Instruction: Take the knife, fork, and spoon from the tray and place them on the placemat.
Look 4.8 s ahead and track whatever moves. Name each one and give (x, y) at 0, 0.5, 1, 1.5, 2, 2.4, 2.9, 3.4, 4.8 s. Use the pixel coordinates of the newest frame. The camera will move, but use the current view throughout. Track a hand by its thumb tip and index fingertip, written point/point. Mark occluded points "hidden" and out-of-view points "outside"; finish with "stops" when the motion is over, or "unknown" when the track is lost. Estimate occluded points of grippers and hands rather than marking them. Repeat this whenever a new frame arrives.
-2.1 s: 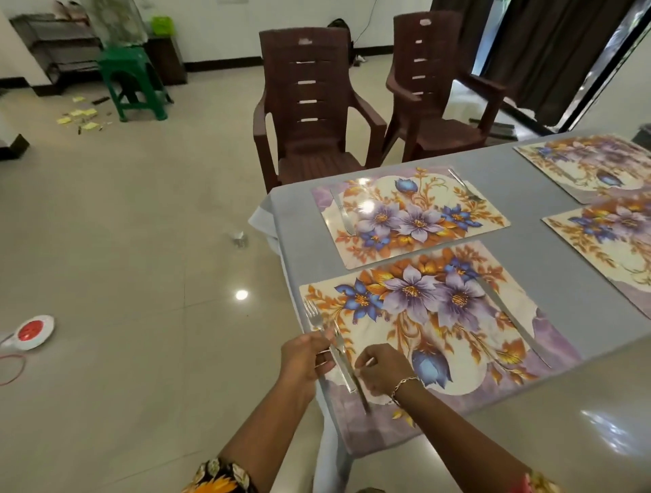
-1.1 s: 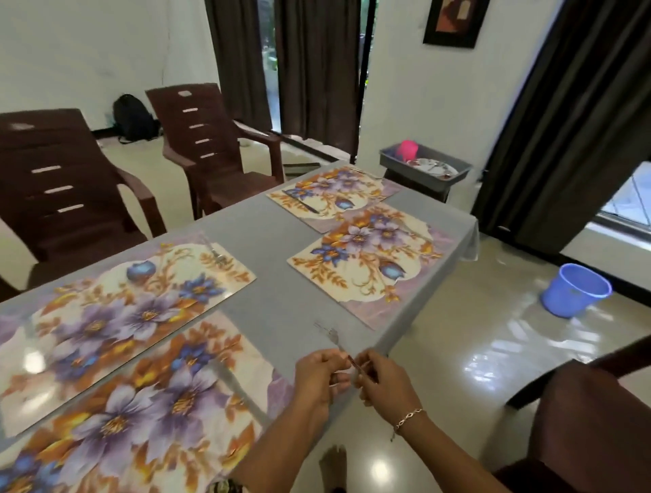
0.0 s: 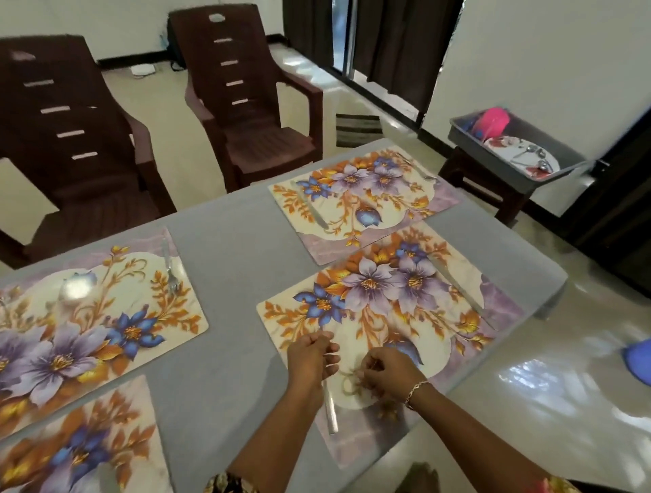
steel spoon: hidden hidden (525, 153) (525, 153) (525, 153) (525, 153) (525, 153) (525, 153) (541, 95)
steel spoon: hidden hidden hidden (546, 158) (546, 158) (546, 158) (546, 158) (543, 159) (552, 108)
steel spoon: hidden hidden hidden (535, 176) (535, 176) (535, 176) (530, 176) (520, 168) (545, 115)
steel spoon: hidden hidden (530, 167) (530, 167) (530, 167) (530, 167) (533, 167) (524, 162) (548, 114)
left hand: (327, 339)/(333, 337) (574, 307)/(586, 306) (611, 211)/(621, 211) (589, 154)/(599, 156) (577, 136)/(580, 138) (554, 152)/(540, 151) (530, 164)/(527, 164) (524, 158)/(525, 157) (552, 103)/(559, 108)
right hand: (360, 372)/(367, 376) (595, 353)/(603, 352) outside (644, 175)/(644, 174) (608, 139)/(612, 136) (571, 145)/(572, 143) (554, 157)/(552, 158) (547, 159)/(547, 163) (551, 96)/(548, 93)

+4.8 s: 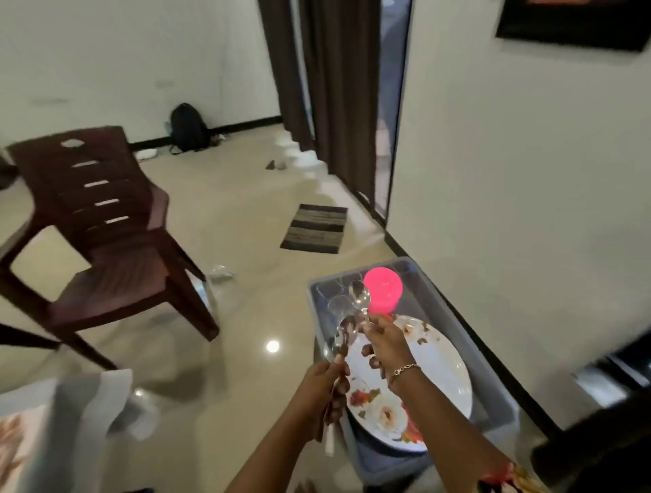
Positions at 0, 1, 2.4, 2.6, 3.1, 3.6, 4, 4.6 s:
steel spoon: (364, 310) (47, 318) outside outside outside outside outside outside
steel spoon: (337, 371) outside outside outside outside outside outside outside
steel spoon: (335, 374) (2, 365) outside outside outside outside outside outside
steel spoon: (334, 378) outside outside outside outside outside outside outside
left hand: (342, 357)/(345, 377) outside/(3, 340) outside outside outside outside outside outside
right hand: (363, 327)/(358, 318) (47, 324)/(40, 327) outside outside outside outside outside outside

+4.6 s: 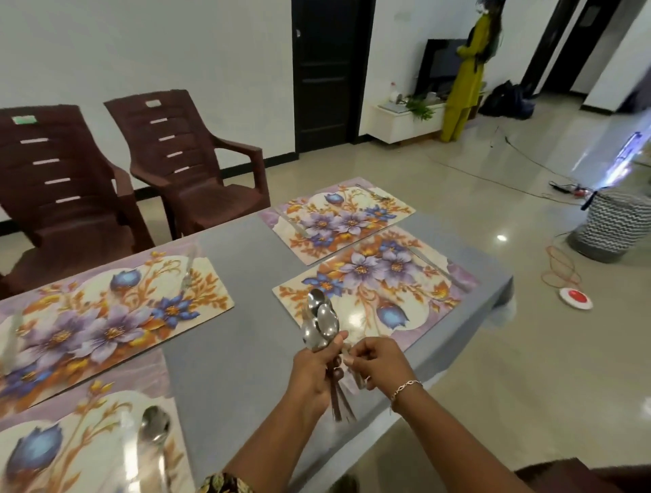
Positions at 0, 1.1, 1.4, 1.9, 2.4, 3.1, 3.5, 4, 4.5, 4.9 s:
steel spoon: (338, 354) (443, 260) (442, 259) (440, 254) stops
steel spoon: (329, 358) (391, 277) (409, 270) (498, 241) (537, 205) (488, 153) (446, 137) (367, 133) (308, 141) (289, 158)
steel spoon: (328, 364) (389, 280) (407, 273) (494, 246) (532, 217) (486, 166) (446, 152) (370, 146) (323, 148) (313, 161)
left hand: (345, 342)/(347, 338) (390, 265)/(395, 265) (404, 264)/(410, 257) (496, 233)/(498, 231) (531, 204)/(537, 205) (482, 157)/(481, 158) (436, 146)/(438, 146) (359, 141)/(360, 141) (311, 145)/(311, 144) (303, 160)/(300, 157)
right hand: (343, 359)/(350, 362) (461, 272)/(459, 271) (458, 270)/(462, 266) (494, 244)/(501, 242) (542, 214)/(547, 211) (490, 159)/(491, 155) (445, 142)/(445, 140) (368, 138)/(369, 135) (310, 144)/(309, 142) (288, 160)/(289, 157)

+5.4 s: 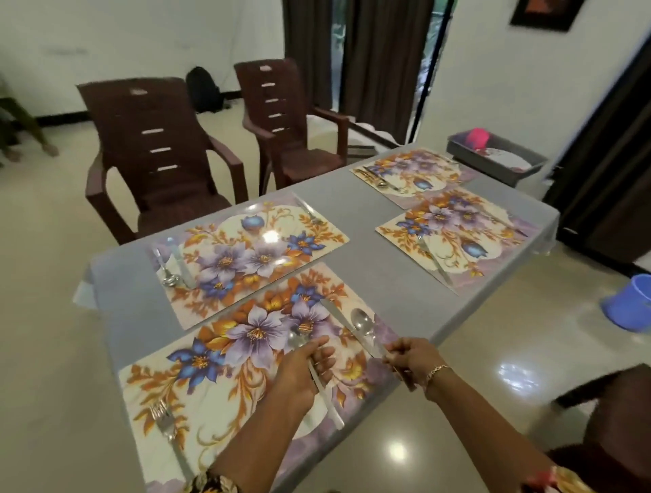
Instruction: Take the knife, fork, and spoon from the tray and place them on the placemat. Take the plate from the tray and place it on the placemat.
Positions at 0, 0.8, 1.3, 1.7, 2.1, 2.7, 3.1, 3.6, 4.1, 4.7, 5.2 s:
steel spoon: (380, 347) (370, 320) stops
steel spoon: (315, 377) (362, 327) (485, 263) (521, 229) (520, 205) (507, 212) (507, 212) hidden hidden hidden hidden
left hand: (321, 345)/(331, 343) (354, 301)/(369, 300) (469, 238)/(494, 244) (515, 201)/(521, 215) (500, 192)/(500, 199) (502, 190)/(502, 194) (547, 179)/(551, 182) (541, 146)/(546, 144) (525, 133)/(530, 133) (495, 145)/(492, 149) (487, 157)/(477, 163)
right hand: (388, 363)/(385, 355) (390, 322)/(390, 328) (489, 270)/(484, 277) (523, 233)/(523, 236) (526, 214)/(527, 213) (522, 213)/(531, 215) (572, 202)/(578, 200) (578, 167)/(583, 164) (555, 144)/(556, 141) (530, 154)/(527, 157) (521, 165)/(519, 169)

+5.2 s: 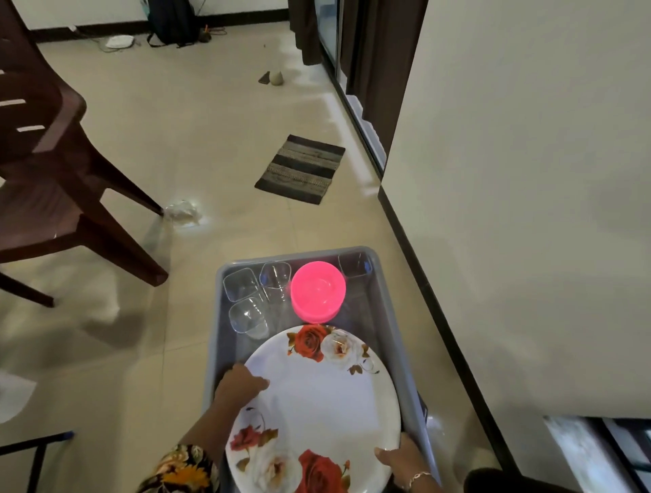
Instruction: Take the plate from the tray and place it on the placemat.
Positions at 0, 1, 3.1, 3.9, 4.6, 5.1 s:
white plate with rose pattern: (313, 417) (266, 473) outside outside outside outside
left hand: (272, 385)/(252, 380) outside unknown
right hand: (371, 457)/(389, 442) (379, 451)/(376, 429) unknown

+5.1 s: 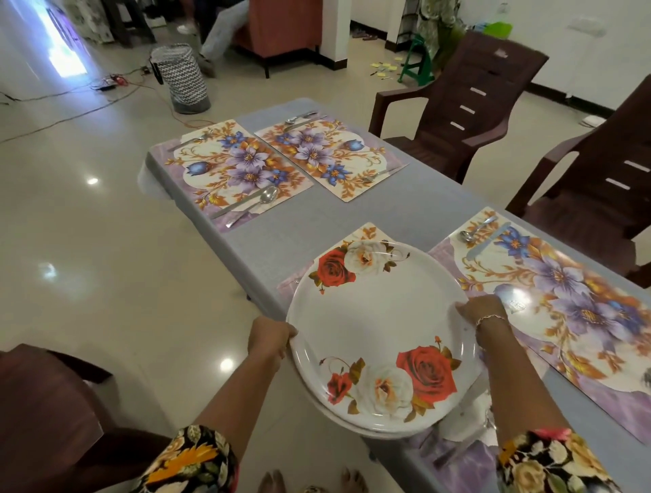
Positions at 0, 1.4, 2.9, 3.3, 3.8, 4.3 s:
white plate with rose pattern: (384, 335) (253, 224) (244, 193) (244, 193) (244, 193) hidden
white plate with rose pattern: hidden hidden (350, 324) (358, 337) (360, 340) (425, 355)
left hand: (292, 334)/(288, 334) (123, 177)/(132, 173) (303, 238)/(311, 240) (332, 265)/(329, 268) (338, 269)/(333, 265) (401, 257)/(392, 259)
right hand: (469, 292)/(470, 296) (263, 177)/(264, 172) (368, 334)/(369, 317) (428, 415)/(436, 411) (437, 406)/(452, 424) (517, 448)/(503, 449)

